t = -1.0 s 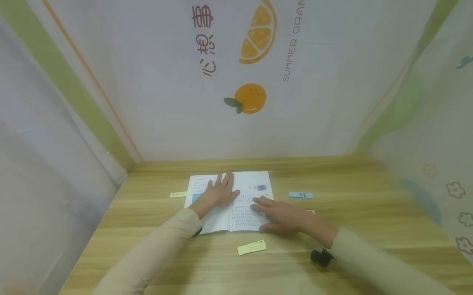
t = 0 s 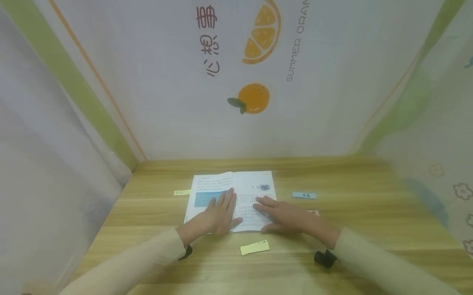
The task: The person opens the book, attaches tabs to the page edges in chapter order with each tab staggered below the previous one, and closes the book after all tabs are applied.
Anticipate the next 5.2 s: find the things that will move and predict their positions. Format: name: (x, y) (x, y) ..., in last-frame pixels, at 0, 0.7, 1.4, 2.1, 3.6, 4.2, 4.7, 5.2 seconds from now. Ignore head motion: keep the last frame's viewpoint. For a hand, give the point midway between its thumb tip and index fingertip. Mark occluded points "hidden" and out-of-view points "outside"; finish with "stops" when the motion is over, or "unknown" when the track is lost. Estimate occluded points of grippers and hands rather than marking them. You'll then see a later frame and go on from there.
pad of blue sticky tabs: (305, 195) (305, 195) (305, 195) (305, 195) (279, 196) (270, 198) (262, 197) (258, 200)
left hand: (235, 206) (236, 219) (236, 234) (238, 219) unknown

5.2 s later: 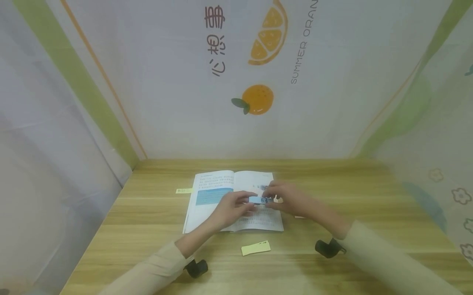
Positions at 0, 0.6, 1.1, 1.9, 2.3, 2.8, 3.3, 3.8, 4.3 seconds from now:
pad of blue sticky tabs: (260, 200) (261, 203) (262, 202) (263, 208) (263, 208) (264, 211) (248, 222) (234, 233) (234, 240)
single blue sticky tab: hidden hidden hidden (263, 202) (261, 201) (259, 201) (282, 182) (286, 185) (288, 186)
left hand: (253, 202) (253, 204) (253, 204) (256, 210) (256, 210) (257, 213) (240, 222) (224, 233) (221, 223)
right hand: (261, 204) (263, 205) (266, 205) (261, 202) (258, 200) (259, 200) (282, 183) (289, 185) (291, 187)

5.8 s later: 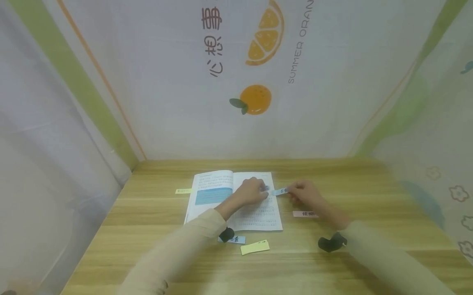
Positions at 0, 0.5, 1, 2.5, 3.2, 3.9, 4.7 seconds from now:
single blue sticky tab: (281, 192) (282, 191) (282, 192) (280, 189) (280, 189) (261, 165) (222, 178)
left hand: (263, 192) (267, 189) (266, 190) (232, 223) (250, 221) (241, 198) (229, 201)
right hand: (285, 191) (285, 192) (285, 193) (262, 227) (267, 220) (273, 192) (261, 222)

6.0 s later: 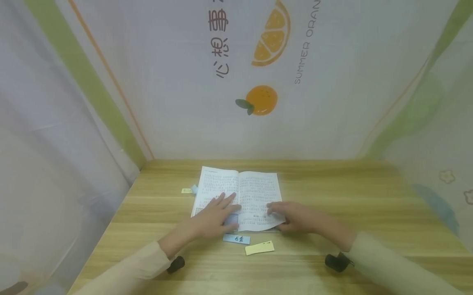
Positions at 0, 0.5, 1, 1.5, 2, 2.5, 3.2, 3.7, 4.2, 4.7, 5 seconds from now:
left hand: (237, 216) (257, 220) (256, 218) (247, 198) (219, 179) (230, 206) (242, 210) (237, 208) (250, 215) (254, 218) (253, 214)
right hand: (270, 223) (269, 217) (269, 211) (281, 195) (280, 203) (269, 213) (265, 224) (269, 223) (271, 220) (270, 217) (268, 210)

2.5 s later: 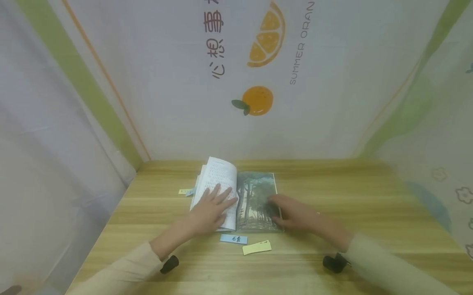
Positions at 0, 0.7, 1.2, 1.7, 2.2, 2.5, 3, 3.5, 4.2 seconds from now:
left hand: (227, 206) (239, 210) (234, 208) (247, 215) (251, 218) (250, 214) (239, 191) (231, 181) (213, 184)
right hand: (266, 212) (262, 223) (266, 222) (267, 219) (266, 216) (265, 210) (282, 192) (275, 202) (272, 207)

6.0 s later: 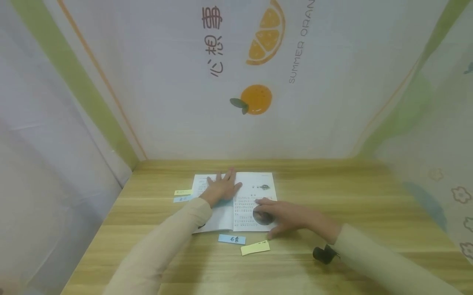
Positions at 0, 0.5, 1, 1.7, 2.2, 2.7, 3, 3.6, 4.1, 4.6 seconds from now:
pad of pink sticky tabs: (307, 214) (307, 214) (307, 214) (307, 214) (307, 214) (307, 214) (307, 214) (305, 214) (305, 212) (288, 205)
left hand: (234, 176) (237, 193) (232, 215) (237, 239) (243, 216) (243, 215) unknown
right hand: (257, 225) (257, 224) (257, 225) (257, 221) (298, 199) (297, 208) (289, 210) (304, 218) (305, 217) (290, 209)

